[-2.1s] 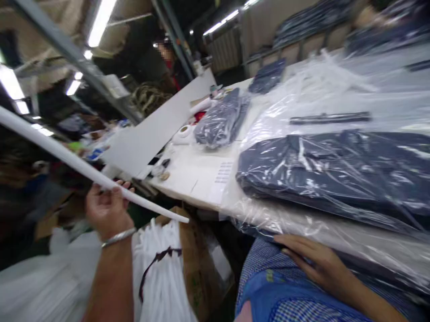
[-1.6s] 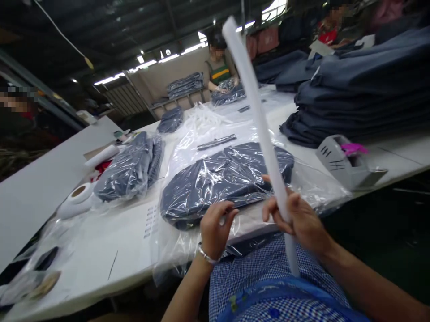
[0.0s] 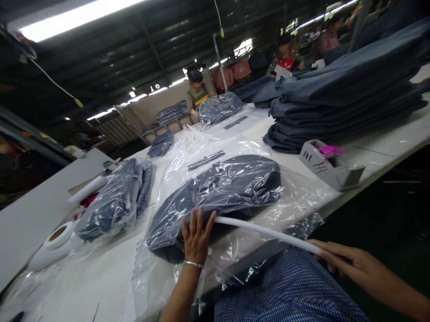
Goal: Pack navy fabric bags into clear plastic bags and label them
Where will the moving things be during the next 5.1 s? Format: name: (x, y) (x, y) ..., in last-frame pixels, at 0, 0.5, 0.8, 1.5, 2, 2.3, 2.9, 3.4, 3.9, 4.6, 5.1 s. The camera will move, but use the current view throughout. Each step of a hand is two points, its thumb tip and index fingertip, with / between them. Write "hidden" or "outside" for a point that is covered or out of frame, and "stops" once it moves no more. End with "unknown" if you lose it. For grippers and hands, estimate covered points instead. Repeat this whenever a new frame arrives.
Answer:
white foam strip: (312, 249) (302, 242) (274, 242) (226, 216) hidden hidden hidden hidden hidden hidden hidden
left hand: (202, 227)/(214, 213) (177, 207)/(179, 198) (185, 213)/(186, 203) (190, 242)/(193, 220) (220, 257)/(223, 242) (220, 255)/(224, 242) (217, 224)/(217, 208) (222, 231)/(221, 213) (223, 234)/(227, 218) (204, 231)/(194, 214) (199, 235)/(189, 219)
right hand: (322, 257)/(306, 245) (279, 242)/(264, 232) (266, 244)/(254, 236) (225, 218)/(225, 216) (228, 219)/(226, 221) (231, 225)/(220, 219) (234, 230)/(234, 233) (274, 200)/(260, 194) (254, 212)/(247, 214) (261, 204)/(257, 188) (252, 188)/(248, 178)

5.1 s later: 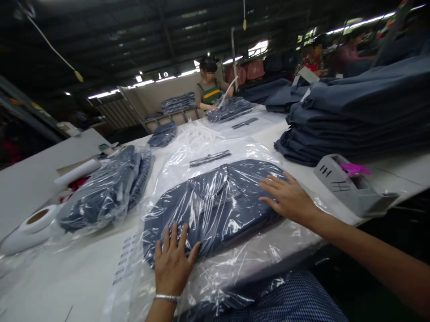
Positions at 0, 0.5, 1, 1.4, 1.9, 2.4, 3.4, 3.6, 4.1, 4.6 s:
navy fabric bag in clear plastic bag: (215, 207) (230, 205) (221, 206) (223, 206) (227, 207) (221, 206) (230, 204) stops
left hand: (198, 242)/(189, 222) (196, 247)/(183, 225) (194, 259)/(196, 237) unknown
right hand: (265, 198)/(260, 186) (273, 198)/(269, 183) (281, 219)/(272, 198) (306, 239)/(294, 220) (297, 273)/(292, 275) (258, 202)/(256, 203) (250, 203)/(251, 201) stops

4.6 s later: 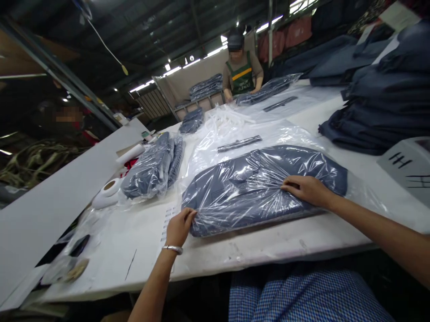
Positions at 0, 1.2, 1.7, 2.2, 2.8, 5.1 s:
navy fabric bag in clear plastic bag: (259, 189) (267, 187) (266, 188) (266, 188) (266, 187) (239, 193)
left hand: (196, 212)/(195, 218) (172, 226)/(175, 227) (173, 218)/(176, 215) (200, 211)/(197, 212) (195, 207)/(193, 212) unknown
right hand: (283, 188)/(284, 187) (281, 189)/(287, 189) (280, 189)/(287, 189) (281, 188)/(287, 190) (282, 188)/(288, 190) (348, 165)/(340, 170)

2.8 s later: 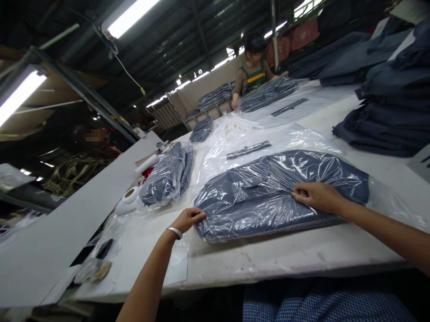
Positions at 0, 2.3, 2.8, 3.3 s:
navy fabric bag in clear plastic bag: (277, 195) (249, 201) stops
right hand: (294, 195)/(301, 197) (367, 170)/(359, 176) (355, 168)/(366, 177) (322, 218)/(308, 196)

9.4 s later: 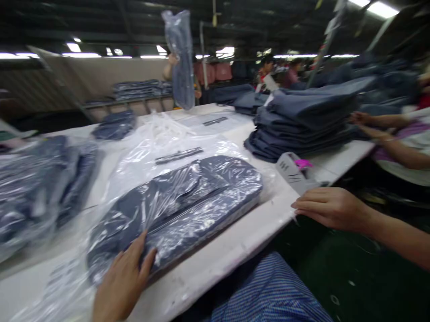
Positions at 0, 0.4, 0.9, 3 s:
navy fabric bag in clear plastic bag: (181, 210) (181, 210) (181, 210) (190, 197)
left hand: (152, 253)/(146, 234) (145, 252)/(145, 230) (145, 253)/(130, 227) (180, 231)/(192, 208)
right hand: (301, 211)/(291, 209) (188, 236)/(192, 235) (149, 243)/(153, 237) (220, 237)/(219, 226)

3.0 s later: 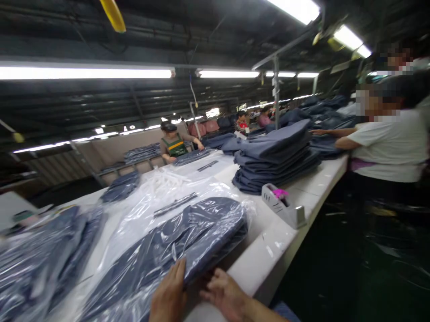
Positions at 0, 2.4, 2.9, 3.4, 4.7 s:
navy fabric bag in clear plastic bag: (180, 249) (191, 271) (183, 278) stops
left hand: (172, 292)/(184, 261) outside outside outside outside

